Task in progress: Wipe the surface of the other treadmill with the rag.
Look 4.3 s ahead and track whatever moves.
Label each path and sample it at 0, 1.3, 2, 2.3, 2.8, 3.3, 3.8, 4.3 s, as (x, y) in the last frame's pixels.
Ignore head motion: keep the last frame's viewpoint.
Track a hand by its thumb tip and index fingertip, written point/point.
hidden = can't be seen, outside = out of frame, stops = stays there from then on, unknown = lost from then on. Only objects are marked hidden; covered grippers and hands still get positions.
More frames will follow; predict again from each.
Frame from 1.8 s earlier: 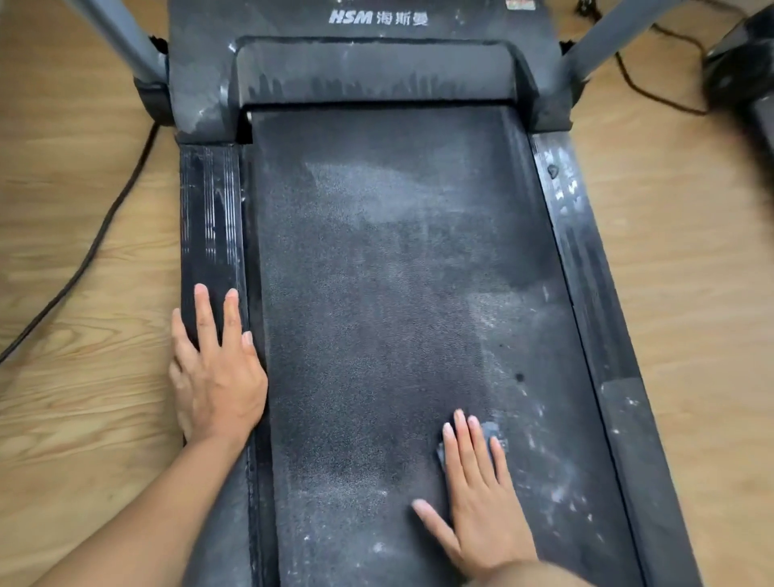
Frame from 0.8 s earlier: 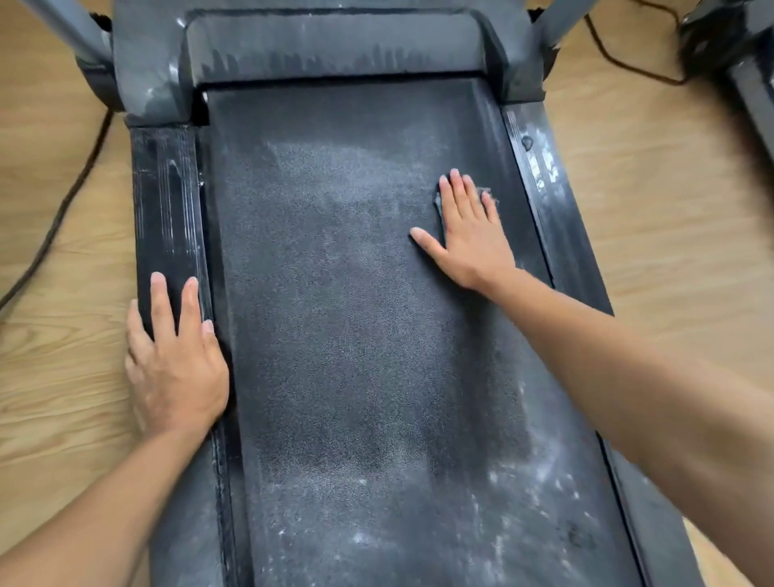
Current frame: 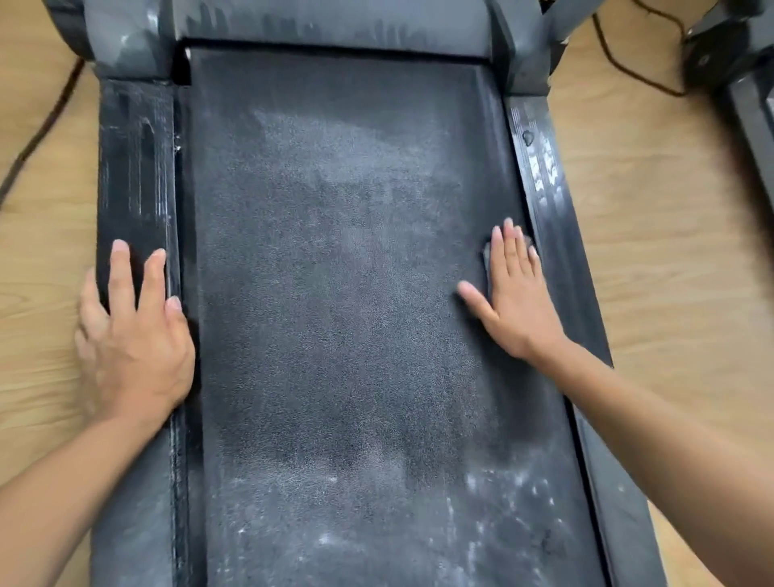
blue and gray striped rag: (509, 265) (453, 403) (476, 277) (479, 261) (530, 333) (542, 364) (544, 396) (516, 350)
right hand: (460, 281)/(497, 231) (455, 390)/(449, 375) (502, 327)/(489, 308) (419, 284)/(451, 229) (473, 370)/(515, 308) (549, 374)/(547, 360) (544, 372)/(524, 364) (487, 378)/(501, 339)

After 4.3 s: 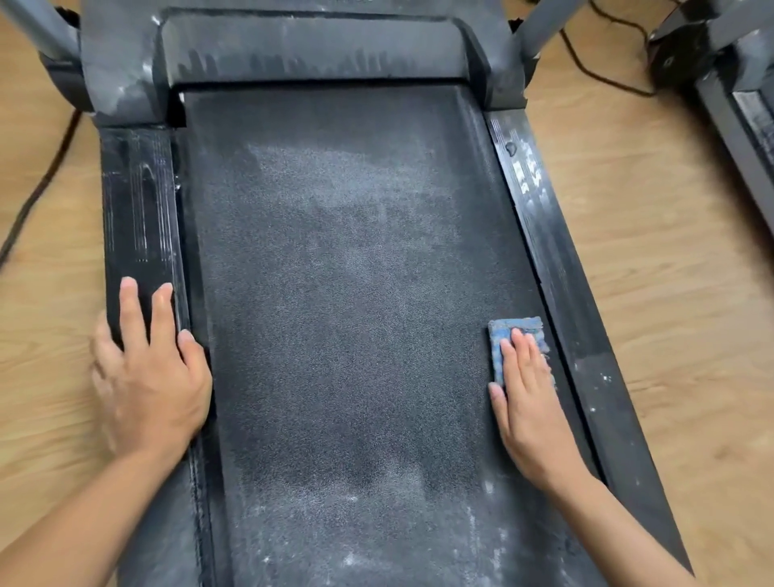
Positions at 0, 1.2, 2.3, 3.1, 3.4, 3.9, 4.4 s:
blue and gray striped rag: (520, 353) (441, 211) (400, 354) (322, 206) (329, 445) (252, 306) (296, 525)
right hand: (494, 384)/(505, 345) (468, 253)/(429, 206) (339, 439)/(379, 343) (244, 252)/(314, 196) outside/(307, 458) (226, 390)/(239, 307) (310, 488)/(282, 464)

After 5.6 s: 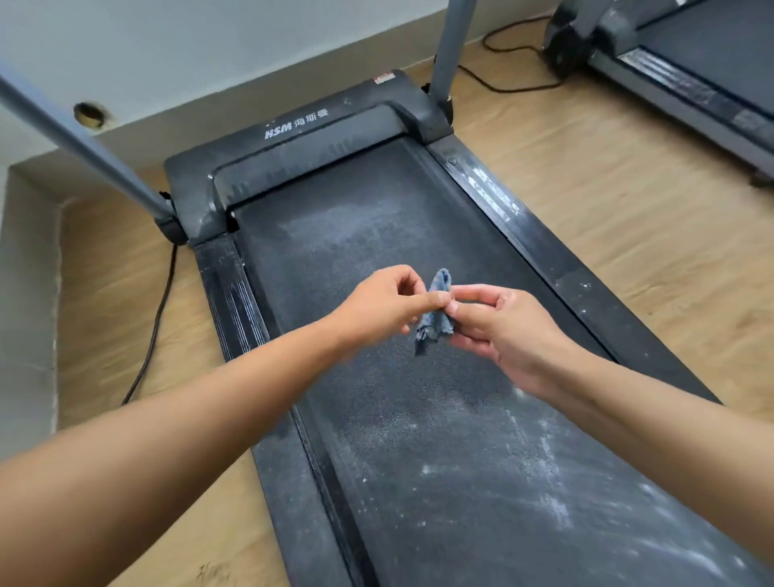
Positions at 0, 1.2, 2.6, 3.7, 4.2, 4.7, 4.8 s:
blue and gray striped rag: (434, 312) (459, 324) (397, 323) (460, 227) (303, 295) (471, 227) (470, 235)
left hand: (446, 296)/(423, 302) (448, 298)/(433, 285) (391, 294)/(389, 308) (274, 384)/(242, 371) stops
right hand: (447, 305)/(438, 295) (495, 292)/(455, 336) (405, 318)/(409, 314) (438, 244)/(457, 211) (269, 324)/(286, 282) (436, 248)/(464, 217) (425, 251)/(463, 222)

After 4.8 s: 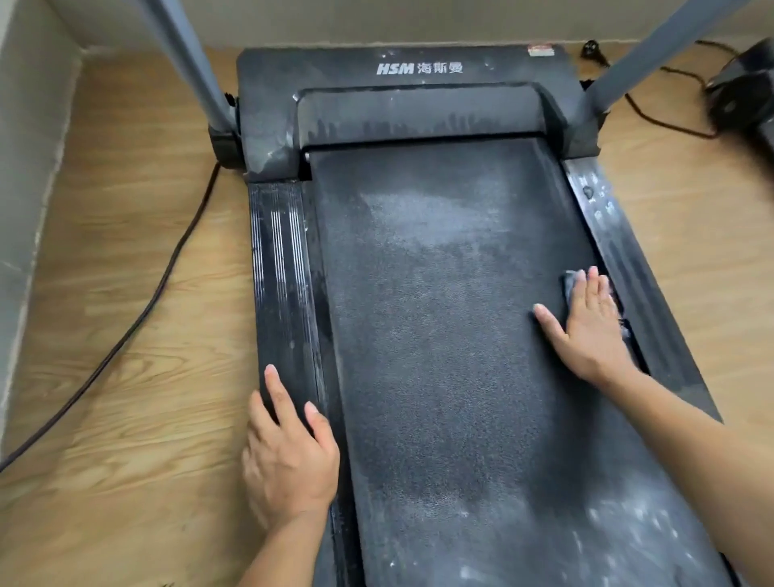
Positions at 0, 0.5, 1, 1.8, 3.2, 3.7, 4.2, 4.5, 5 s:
blue and gray striped rag: (594, 303) (447, 348) (401, 363) (403, 393) (598, 413) (503, 431) (430, 450) (437, 462) (637, 470)
right hand: (536, 304)/(580, 277) (415, 392)/(430, 330) (347, 407)/(385, 343) (361, 446)/(386, 375) (526, 421)/(584, 386) (460, 483)/(485, 411) (381, 499)/(420, 427) (416, 510)/(426, 442) (565, 448)/(632, 438)

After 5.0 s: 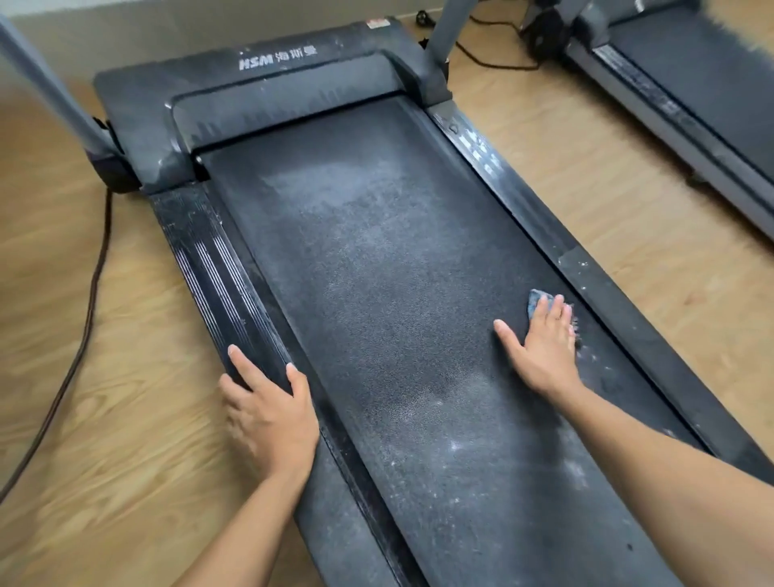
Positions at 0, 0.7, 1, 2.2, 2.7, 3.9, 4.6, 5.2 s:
blue and gray striped rag: (551, 317) (395, 434) (402, 439) (557, 502) (601, 541) (638, 580) outside (613, 547)
left hand: (293, 371)/(235, 357) (289, 367)/(233, 353) (288, 365)/(234, 353) (527, 512)/(525, 522) (574, 527)/(583, 522) outside/(632, 547) outside/(645, 574) outside/(661, 544)
right hand: (497, 321)/(544, 299) (415, 455)/(385, 404) (408, 427)/(404, 399) (594, 510)/(561, 480) (646, 538)/(625, 537) (672, 573)/outside (757, 554)/(717, 567) (645, 465)/(579, 505)

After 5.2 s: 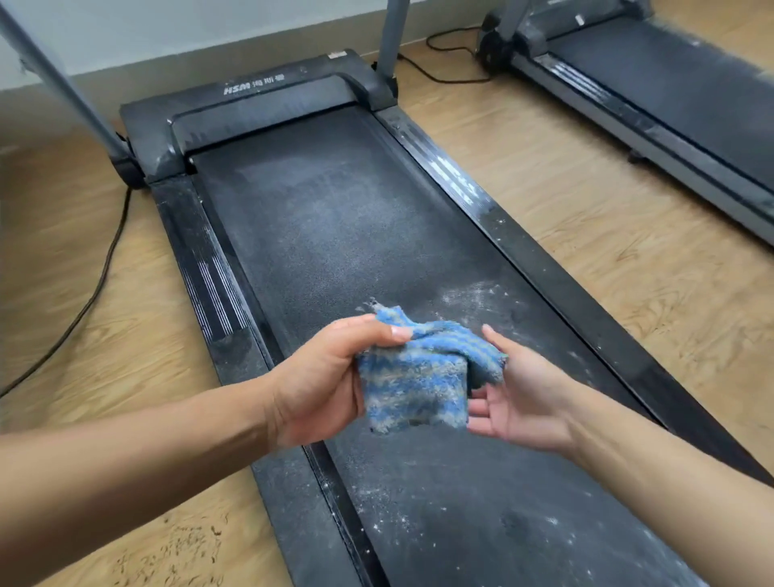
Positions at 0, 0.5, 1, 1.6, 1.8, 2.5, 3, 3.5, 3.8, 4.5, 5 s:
blue and gray striped rag: (424, 368) (395, 349) (401, 330) (399, 287) (399, 292) (381, 332) (370, 394) (314, 355) (311, 351) (340, 424) (342, 403)
left hand: (409, 344)/(436, 344) (380, 320)/(384, 331) (353, 319)/(357, 310) (336, 252)/(333, 276) (352, 266)/(350, 277) (369, 307)/(369, 305) (357, 358)/(348, 352) (249, 350)/(258, 332) (271, 323)/(275, 298) (256, 323)/(262, 291) (250, 321)/(257, 293)
right hand: (475, 327)/(434, 370) (430, 324)/(410, 323) (457, 308)/(444, 309) (473, 269)/(462, 263) (456, 279)/(452, 262) (382, 303)/(393, 293) (355, 367)/(363, 364) (331, 386)/(326, 373) (296, 369)/(308, 330) (322, 458)/(329, 405) (331, 440)/(332, 387)

